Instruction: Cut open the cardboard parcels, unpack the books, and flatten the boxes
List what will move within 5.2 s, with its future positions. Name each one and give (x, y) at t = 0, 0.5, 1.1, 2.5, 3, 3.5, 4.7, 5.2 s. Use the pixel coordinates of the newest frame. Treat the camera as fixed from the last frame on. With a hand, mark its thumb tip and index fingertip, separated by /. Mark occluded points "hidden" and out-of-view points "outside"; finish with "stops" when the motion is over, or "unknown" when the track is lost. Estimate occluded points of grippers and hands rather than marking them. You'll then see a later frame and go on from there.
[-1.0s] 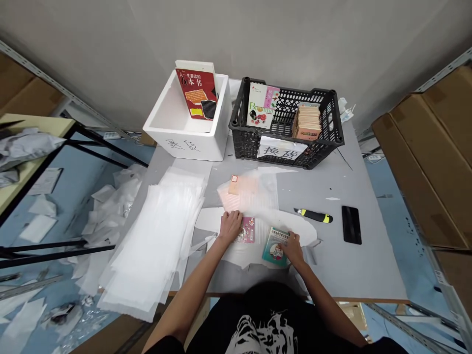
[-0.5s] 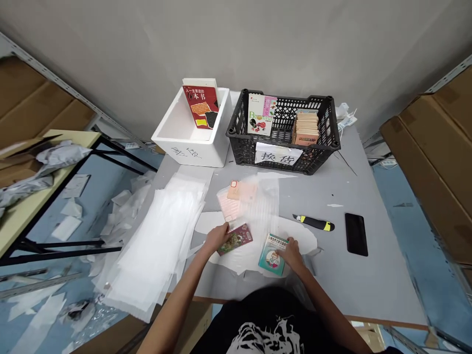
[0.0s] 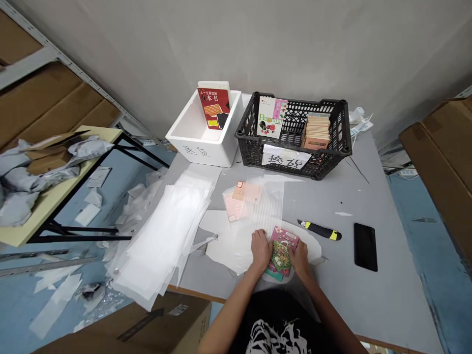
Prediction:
large white foam sheet: (263, 206) (260, 216) (212, 222) (164, 233) stops
small orange book: (247, 193) (247, 193) (247, 193) (243, 192) (244, 190) (247, 183) (286, 195) (286, 195)
left hand: (269, 238)/(267, 233) (249, 216)/(243, 214) (190, 210)/(189, 210) (181, 227)/(179, 216) (239, 222)/(242, 214) (243, 222)/(244, 216) (235, 216)/(233, 212) (233, 214)/(233, 211)
right hand: (291, 242)/(294, 237) (279, 229)/(282, 221) (230, 210)/(235, 209) (240, 205)/(246, 195) (248, 201)/(249, 193) (255, 191)/(254, 187) (247, 211)/(252, 207) (244, 206)/(249, 204)

